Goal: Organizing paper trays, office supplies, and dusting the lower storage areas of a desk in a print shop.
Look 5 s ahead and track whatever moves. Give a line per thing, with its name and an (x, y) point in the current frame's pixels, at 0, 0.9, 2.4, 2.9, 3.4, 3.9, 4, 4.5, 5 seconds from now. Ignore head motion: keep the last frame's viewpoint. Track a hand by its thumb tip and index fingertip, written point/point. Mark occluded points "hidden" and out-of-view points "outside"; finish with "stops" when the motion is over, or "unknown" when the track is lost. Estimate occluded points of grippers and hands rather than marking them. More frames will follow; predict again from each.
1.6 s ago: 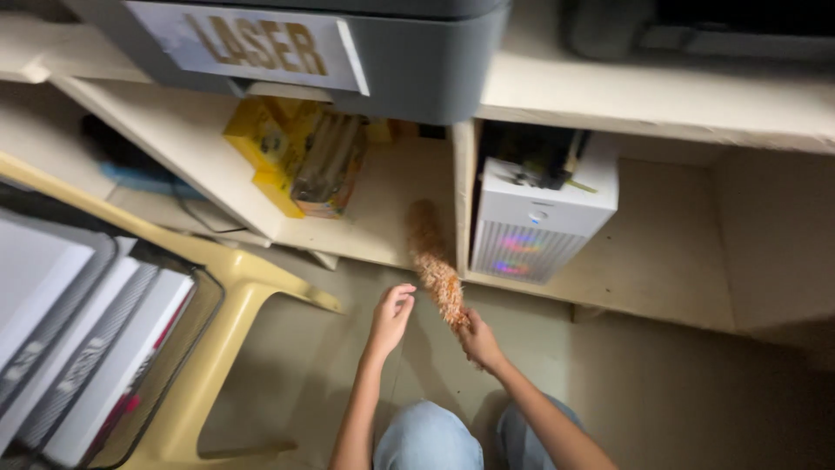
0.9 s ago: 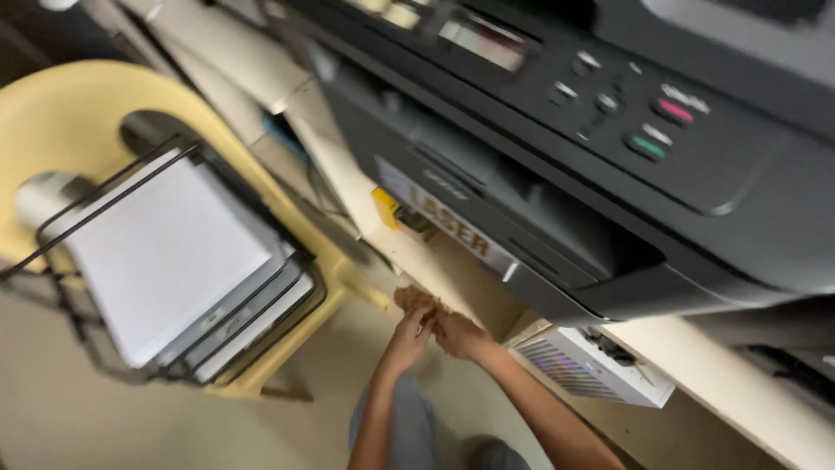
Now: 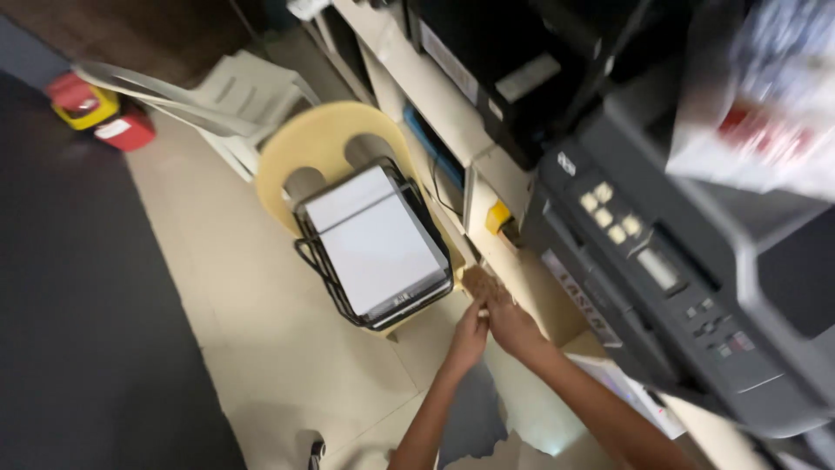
brown fluffy duster: (483, 286) outside outside stops
left hand: (484, 317)/(484, 295) outside outside outside outside outside outside outside unknown
right hand: (492, 312)/(489, 297) outside outside outside outside outside outside unknown

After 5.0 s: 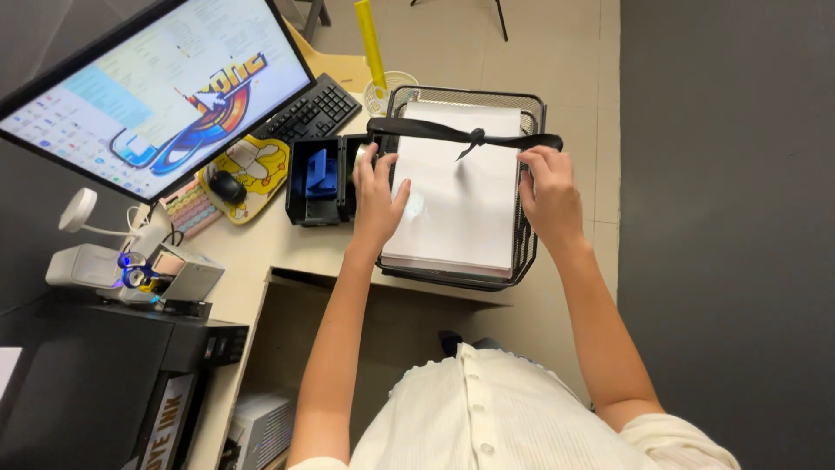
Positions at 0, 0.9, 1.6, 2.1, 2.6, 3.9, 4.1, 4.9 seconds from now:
black mesh paper tray with ribbon handle: (457, 187) (449, 193) (457, 242) (423, 327) (373, 411) outside outside outside
left hand: (410, 183)/(398, 158) (374, 143)/(378, 146) (362, 209)/(369, 221) (285, 335)/(295, 341) (229, 467)/(242, 458) outside outside outside
right hand: (525, 175)/(521, 157) (561, 157)/(550, 176) (565, 218)/(553, 235) (513, 363)/(500, 369) (426, 443)/(421, 450) outside outside outside

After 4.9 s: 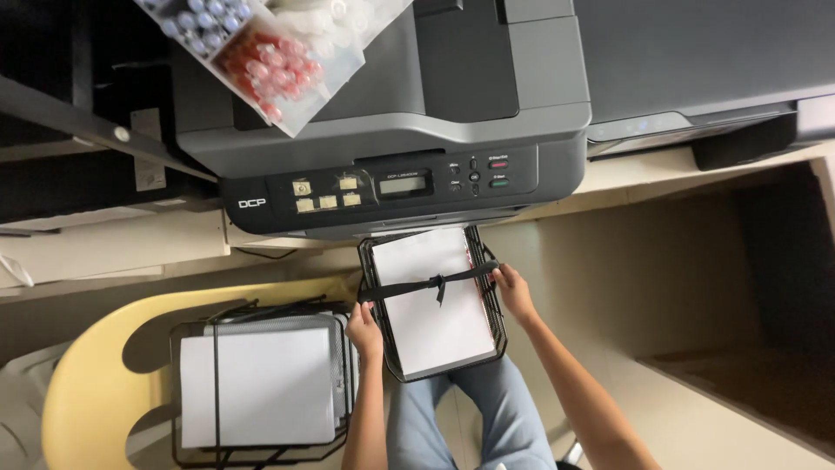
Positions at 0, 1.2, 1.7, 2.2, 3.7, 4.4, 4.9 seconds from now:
black mesh paper tray with ribbon handle: (431, 303) (418, 270) (417, 273) (418, 273) (420, 252) (422, 256) (419, 245)
left hand: (364, 301)/(367, 301) (357, 258)/(355, 255) (356, 256)/(357, 254) (357, 255)/(357, 252) (370, 283)/(378, 273) (372, 284)/(383, 273) (368, 273)/(381, 264)
right hand: (495, 270)/(494, 276) (471, 242)/(469, 246) (467, 239)/(466, 243) (467, 239)/(467, 242) (478, 264)/(467, 257) (475, 263)/(463, 260) (471, 251)/(459, 250)

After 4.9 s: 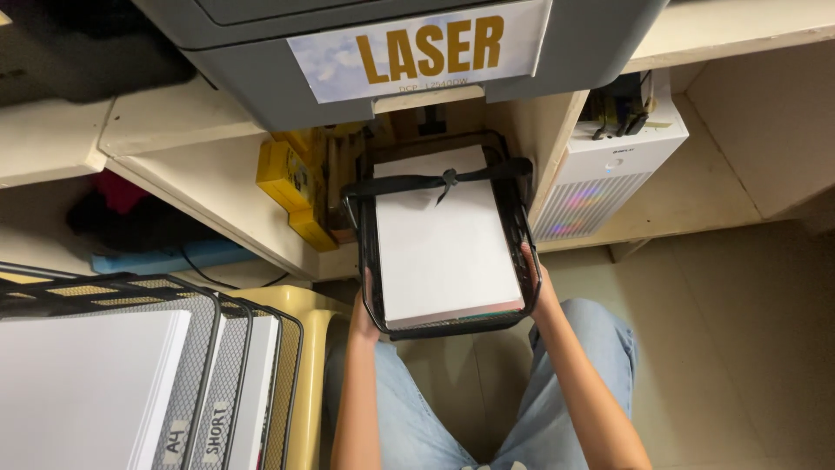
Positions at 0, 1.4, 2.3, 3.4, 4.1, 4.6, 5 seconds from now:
black mesh paper tray with ribbon handle: (444, 238) (438, 230) (435, 226) (427, 212) (425, 209) (419, 206) (416, 199)
left hand: (365, 274)/(386, 269) (363, 275)/(381, 276) (376, 291)/(382, 286) (360, 277)/(373, 265) (356, 272)/(371, 261) (366, 287)/(370, 278) (362, 278)/(368, 266)
right hand: (525, 246)/(506, 252) (526, 268)/(502, 266) (516, 282)/(508, 263) (505, 256)/(500, 243) (491, 270)/(477, 272) (485, 262)/(474, 262) (481, 259)/(475, 253)

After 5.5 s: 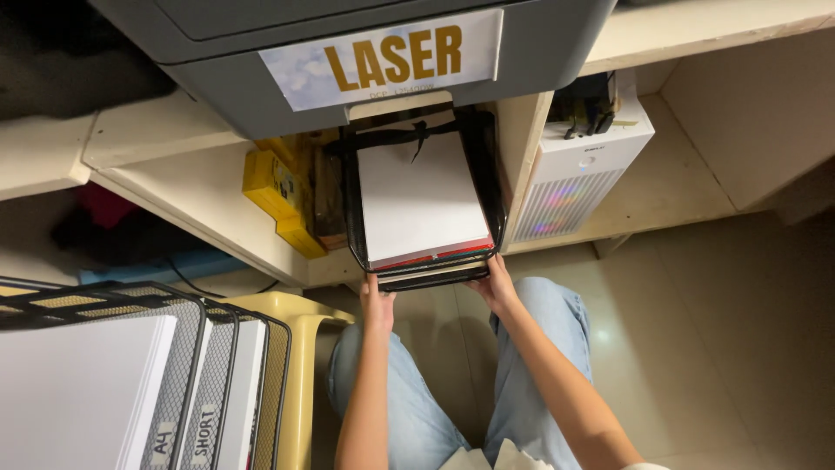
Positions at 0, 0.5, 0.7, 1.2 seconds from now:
left hand: (371, 275)/(375, 271) (382, 274)/(399, 279) (387, 268)/(399, 270) (387, 260)/(402, 264)
right hand: (491, 250)/(482, 246) (510, 250)/(489, 250) (502, 249)/(481, 250) (498, 244)/(479, 246)

